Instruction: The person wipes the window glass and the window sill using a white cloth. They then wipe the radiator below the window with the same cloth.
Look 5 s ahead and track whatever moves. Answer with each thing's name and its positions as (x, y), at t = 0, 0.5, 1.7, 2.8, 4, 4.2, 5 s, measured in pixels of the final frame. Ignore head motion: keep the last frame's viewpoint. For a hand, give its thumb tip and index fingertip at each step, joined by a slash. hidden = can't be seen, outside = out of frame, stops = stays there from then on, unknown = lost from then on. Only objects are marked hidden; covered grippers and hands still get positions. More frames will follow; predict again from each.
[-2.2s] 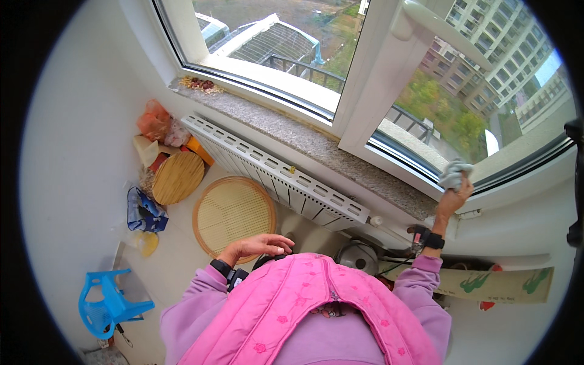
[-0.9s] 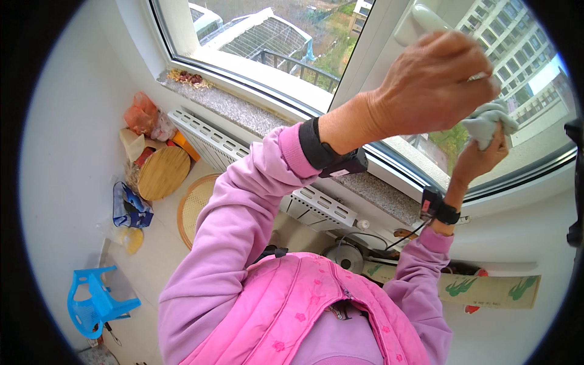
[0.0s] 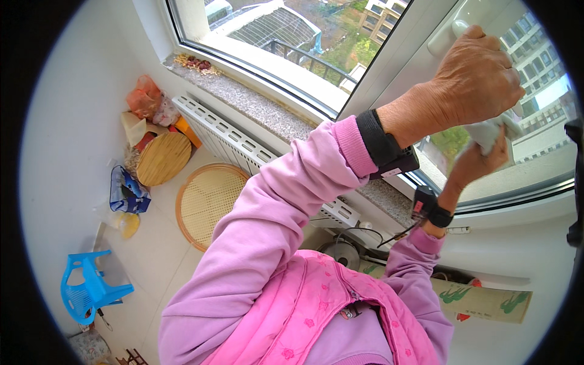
white cleaning cloth: (489, 130) hidden (395, 189) (527, 190) (446, 208) (432, 197) (360, 154)
left hand: (508, 89)/(507, 87) (509, 83)/(508, 79) (506, 86)/(500, 82) (509, 78)/(492, 73) (505, 81)/(489, 73) (513, 85)/(497, 77) (508, 82)/(495, 75)
right hand: (478, 130)/(497, 121) (400, 130)/(421, 117) (405, 195)/(407, 179) (515, 195)/(533, 197) (439, 212)/(444, 213) (425, 204)/(431, 203) (362, 168)/(369, 155)

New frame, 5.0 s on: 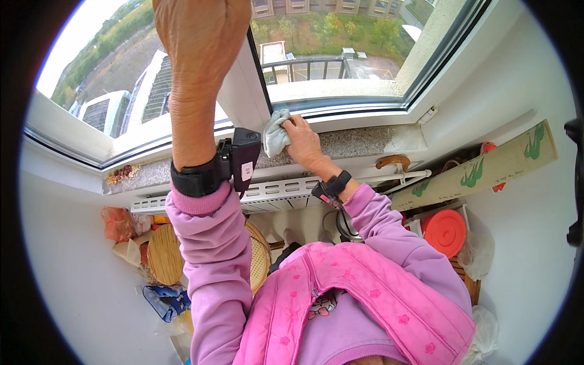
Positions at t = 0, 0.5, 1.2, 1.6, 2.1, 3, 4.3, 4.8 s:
white cleaning cloth: (276, 132) (359, 115) (382, 111) (320, 118) (287, 127) (349, 69) (300, 113) (370, 103)
right hand: (288, 142)/(284, 126) (371, 121)/(369, 111) (377, 119)/(387, 110) (320, 130)/(327, 120) (286, 132)/(288, 124) (347, 84)/(346, 59) (298, 122)/(282, 117) (372, 108)/(360, 98)

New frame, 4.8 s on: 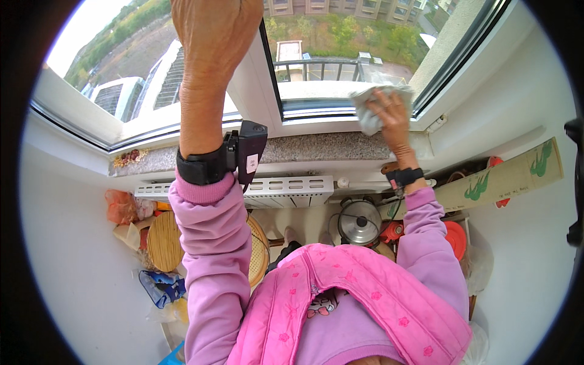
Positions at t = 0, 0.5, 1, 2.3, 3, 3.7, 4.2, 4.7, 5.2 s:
white cleaning cloth: (379, 107) (458, 18) (358, 117) (289, 117) (293, 121) (286, 119) (292, 121) (371, 117) (414, 115)
right hand: (381, 112)/(369, 101) (446, 23)/(465, 7) (362, 125)/(350, 108) (294, 129)/(293, 112) (286, 123)/(285, 108) (281, 124)/(286, 110) (298, 128)/(299, 116) (375, 121)/(379, 110) (415, 125)/(421, 115)

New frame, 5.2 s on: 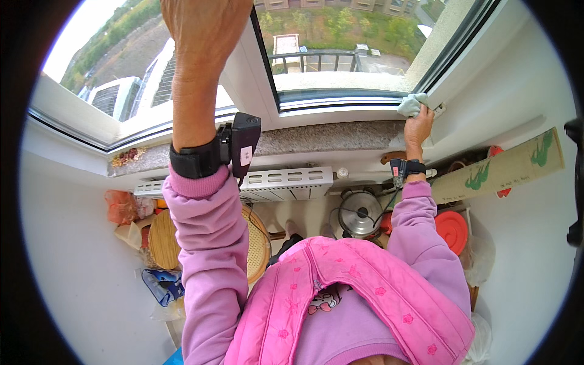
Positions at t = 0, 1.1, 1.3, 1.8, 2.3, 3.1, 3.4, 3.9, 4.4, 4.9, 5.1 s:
white cleaning cloth: (412, 104) (318, 108) (291, 112) (304, 111) (288, 105) (262, 32) (374, 5) (455, 5) (309, 9) (420, 2) (449, 20)
right hand: (414, 114)/(420, 104) (325, 121)/(327, 112) (296, 123)/(298, 115) (303, 111)/(303, 106) (282, 104)/(282, 98) (272, 46)/(267, 12) (361, 14)/outside (443, 7)/(457, 3) (278, 11)/outside (414, 10)/outside (428, 23)/(451, 13)

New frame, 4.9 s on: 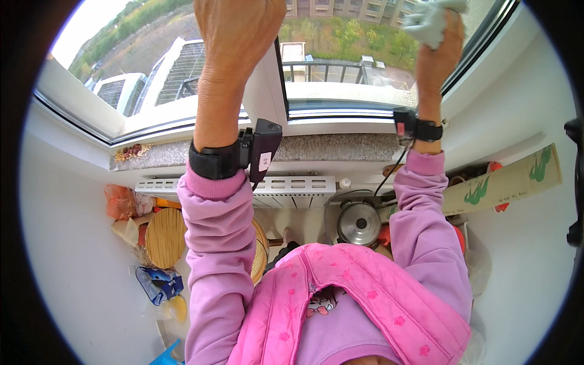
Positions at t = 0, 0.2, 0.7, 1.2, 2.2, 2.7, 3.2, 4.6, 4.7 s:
white cleaning cloth: (432, 21) (458, 40) (301, 79) (438, 75) (382, 117) (413, 113) (377, 112) (461, 66) (478, 46)
right hand: (425, 28)/(441, 10) (438, 41)/(460, 32) (303, 89)/(285, 69) (423, 79)/(446, 70) (383, 122)/(377, 106) (405, 110)/(420, 105) (368, 113)/(384, 106) (470, 60)/(469, 56) (485, 43)/(488, 39)

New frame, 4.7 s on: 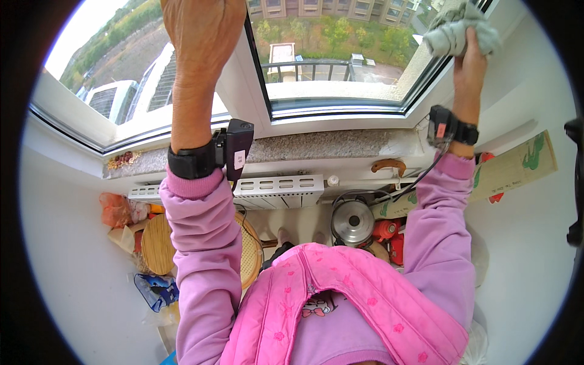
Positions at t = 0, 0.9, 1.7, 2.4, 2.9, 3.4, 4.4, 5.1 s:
white cleaning cloth: (461, 35) outside outside hidden hidden hidden hidden hidden
right hand: (468, 30)/(471, 27) outside outside unknown

